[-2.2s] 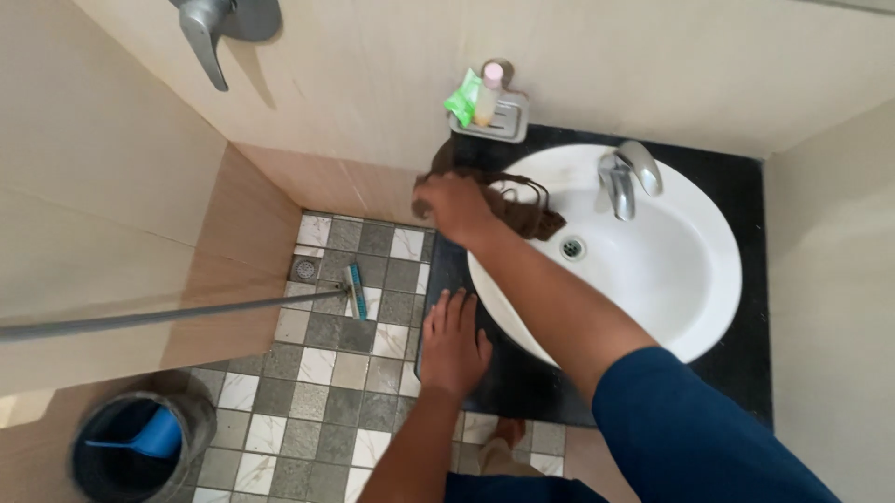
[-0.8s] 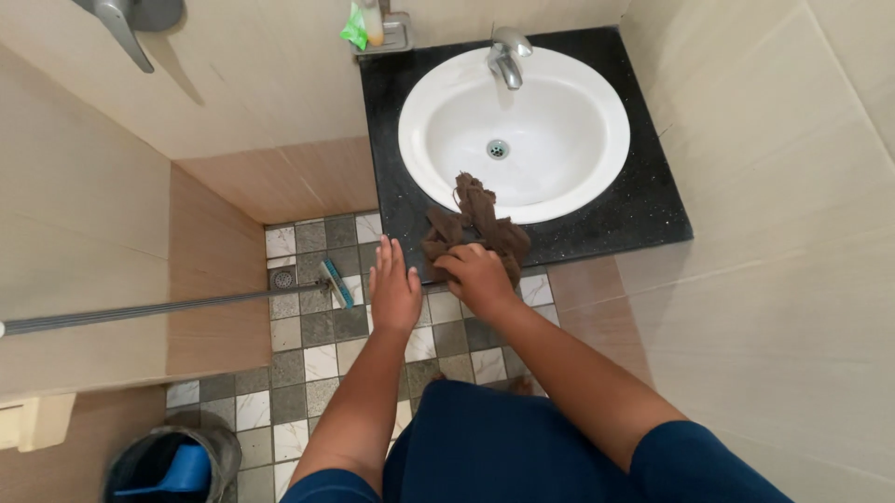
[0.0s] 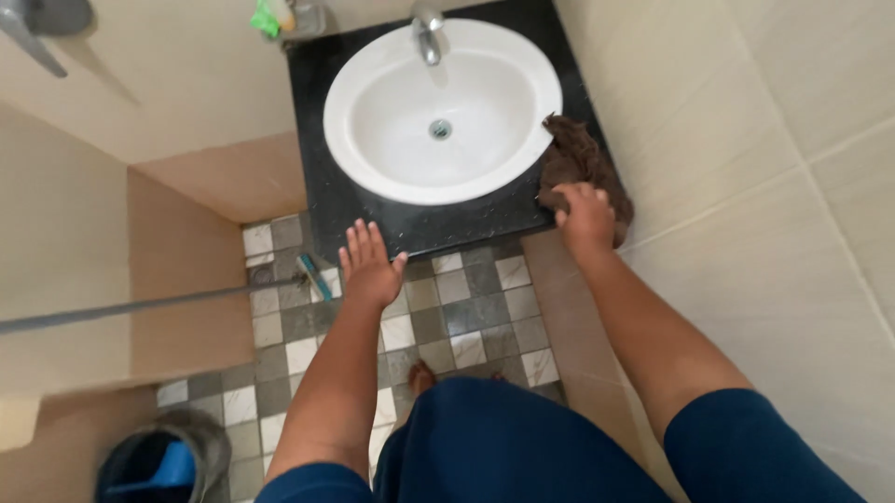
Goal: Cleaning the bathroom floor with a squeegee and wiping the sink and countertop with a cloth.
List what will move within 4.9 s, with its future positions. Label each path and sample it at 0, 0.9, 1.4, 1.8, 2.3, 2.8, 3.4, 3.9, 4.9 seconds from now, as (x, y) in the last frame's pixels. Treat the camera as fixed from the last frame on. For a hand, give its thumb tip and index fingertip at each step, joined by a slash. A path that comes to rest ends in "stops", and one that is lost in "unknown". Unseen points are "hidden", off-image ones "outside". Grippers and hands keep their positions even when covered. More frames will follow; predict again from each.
brown cloth rag: (582, 170) (582, 169) (580, 173) (580, 170) (551, 205) (557, 182) (523, 198) (554, 163) (548, 176)
left hand: (403, 254)/(373, 228) (432, 249)/(374, 223) (430, 248)/(373, 222) (455, 243)/(419, 212) stops
right hand: (560, 215)/(557, 194) (555, 218)/(556, 199) (554, 219)/(554, 200) (553, 218)/(554, 197) (483, 239)/(474, 217) (515, 206)/(505, 188) (443, 213)/(429, 200) (503, 181)/(491, 165) (500, 177)/(501, 165)

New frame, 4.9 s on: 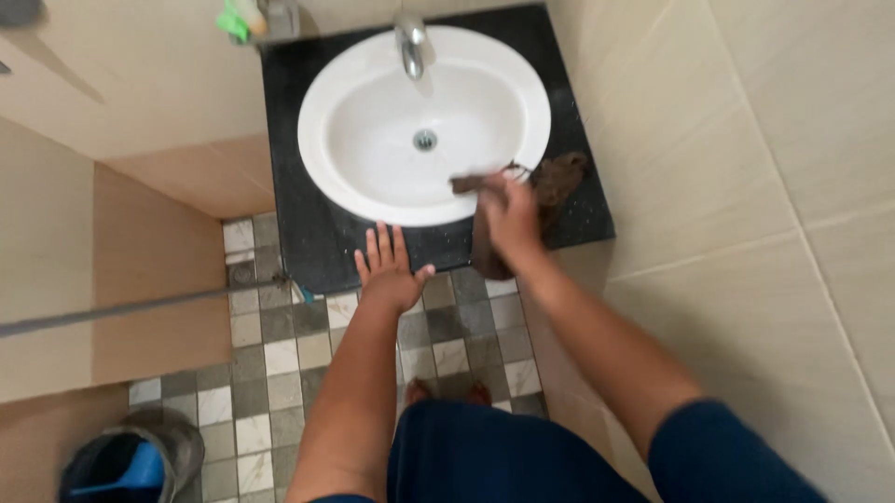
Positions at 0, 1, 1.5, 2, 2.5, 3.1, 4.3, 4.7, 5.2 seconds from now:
brown cloth rag: (534, 198) (524, 194) (496, 212) (518, 191) (494, 221) (492, 225) (541, 186) (533, 191) (534, 193)
left hand: (433, 265)/(397, 231) (425, 276)/(393, 232) (427, 274)/(394, 230) (425, 273)/(393, 229) (421, 272)/(392, 228) (426, 271)/(394, 229) (426, 267)/(395, 229) (426, 265)/(394, 227) (431, 249)/(414, 204)
right hand: (484, 196)/(485, 184) (497, 188)/(496, 170) (427, 221)/(418, 202) (484, 213)/(471, 196) (416, 244)/(404, 220) (424, 245)/(411, 222) (501, 207)/(504, 184) (489, 221)/(485, 195) (485, 222)/(481, 195)

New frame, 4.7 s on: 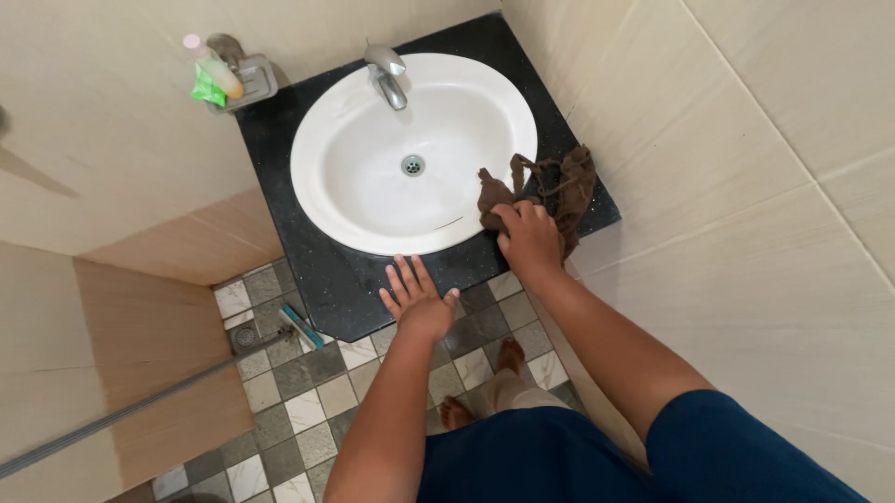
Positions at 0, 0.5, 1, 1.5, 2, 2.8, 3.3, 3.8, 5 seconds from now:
brown cloth rag: (543, 196) (543, 197) (541, 196) (547, 180) (546, 165) (546, 184) (536, 210) (547, 179) (548, 183)
left hand: (455, 290)/(415, 259) (459, 274)/(433, 233) (468, 246)/(448, 219) (454, 228)/(444, 225) (453, 222)/(444, 218) (454, 234)/(443, 220) (451, 240)/(438, 212) (453, 233)/(438, 214) (451, 235)/(429, 207)
right hand: (505, 233)/(497, 209) (501, 235)/(493, 210) (502, 234)/(494, 210) (509, 155)/(502, 136) (500, 154)/(494, 136) (514, 169)/(505, 149) (473, 242)/(454, 221) (535, 169)/(524, 148) (499, 212)/(479, 209)

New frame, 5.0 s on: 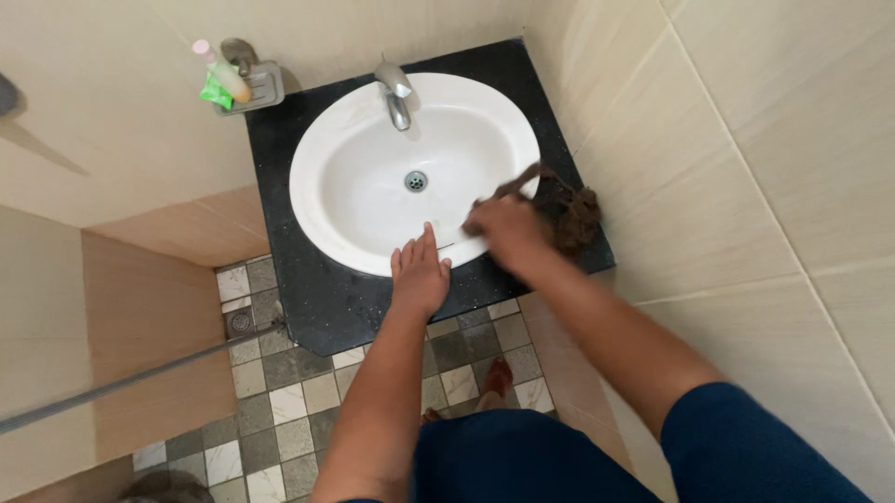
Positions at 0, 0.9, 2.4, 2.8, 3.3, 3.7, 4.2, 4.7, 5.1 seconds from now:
brown cloth rag: (548, 218) (545, 214) (573, 233) (537, 252) (540, 252) (579, 226) (533, 246) (541, 229) (524, 237)
left hand: (445, 259)/(428, 227) (450, 260)/(429, 233) (446, 277)/(437, 244) (452, 278)/(439, 241) (450, 278)/(436, 240) (448, 274)/(434, 237) (439, 269)/(427, 237) (422, 249)/(405, 228) (418, 249)/(402, 227)
right hand: (496, 240)/(476, 235) (485, 222)/(473, 215) (554, 254)/(550, 233) (483, 285)/(474, 261) (502, 265)/(492, 246) (558, 222)/(557, 203) (463, 268)/(445, 252) (486, 201)/(481, 200) (422, 241)/(417, 240)

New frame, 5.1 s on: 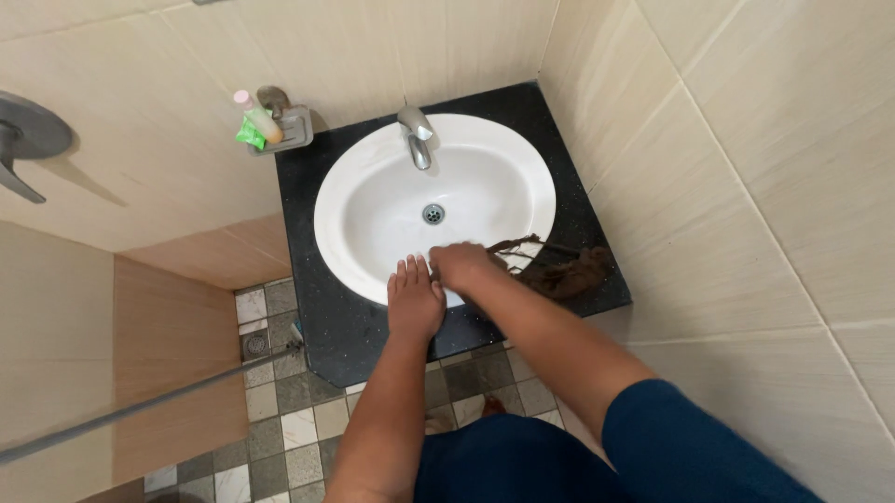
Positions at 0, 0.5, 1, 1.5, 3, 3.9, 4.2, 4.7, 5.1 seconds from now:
brown cloth rag: (538, 274) (540, 254) (543, 268) (537, 244) (536, 271) (535, 238) (515, 261) (511, 156) (536, 226)
left hand: (436, 283)/(421, 261) (437, 284)/(423, 261) (435, 281)/(428, 266) (435, 280)/(430, 268) (437, 282)/(434, 273) (437, 282)/(434, 276) stops
right hand: (440, 276)/(435, 274) (508, 226)/(504, 219) (458, 272)/(457, 272) (506, 213)/(500, 205) (463, 263)/(462, 264) (490, 243)/(487, 248) (449, 273)/(446, 268) (498, 140)/(490, 135) (488, 230)/(484, 235)

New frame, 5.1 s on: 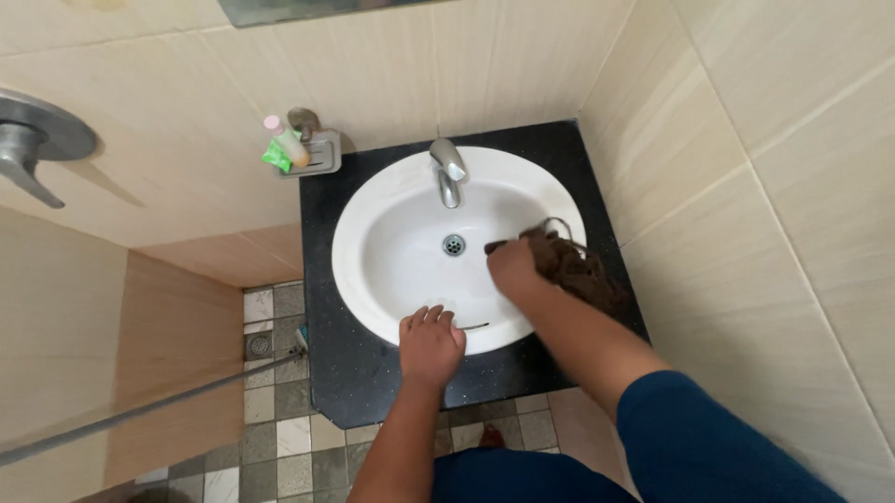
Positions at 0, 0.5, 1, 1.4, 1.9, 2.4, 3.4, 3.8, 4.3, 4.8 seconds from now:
brown cloth rag: (559, 265) (542, 275) (536, 291) (553, 281) (550, 281) (509, 294) (388, 248) (433, 272) (516, 260) (516, 276)
right hand: (508, 263)/(503, 268) (509, 268)/(510, 263) (461, 295)/(463, 298) (495, 274)/(495, 272) (501, 273)/(502, 276) (426, 281)/(430, 274) (368, 234)/(378, 214) (417, 309)/(404, 297) (501, 289)/(506, 292) (489, 314)/(489, 311)

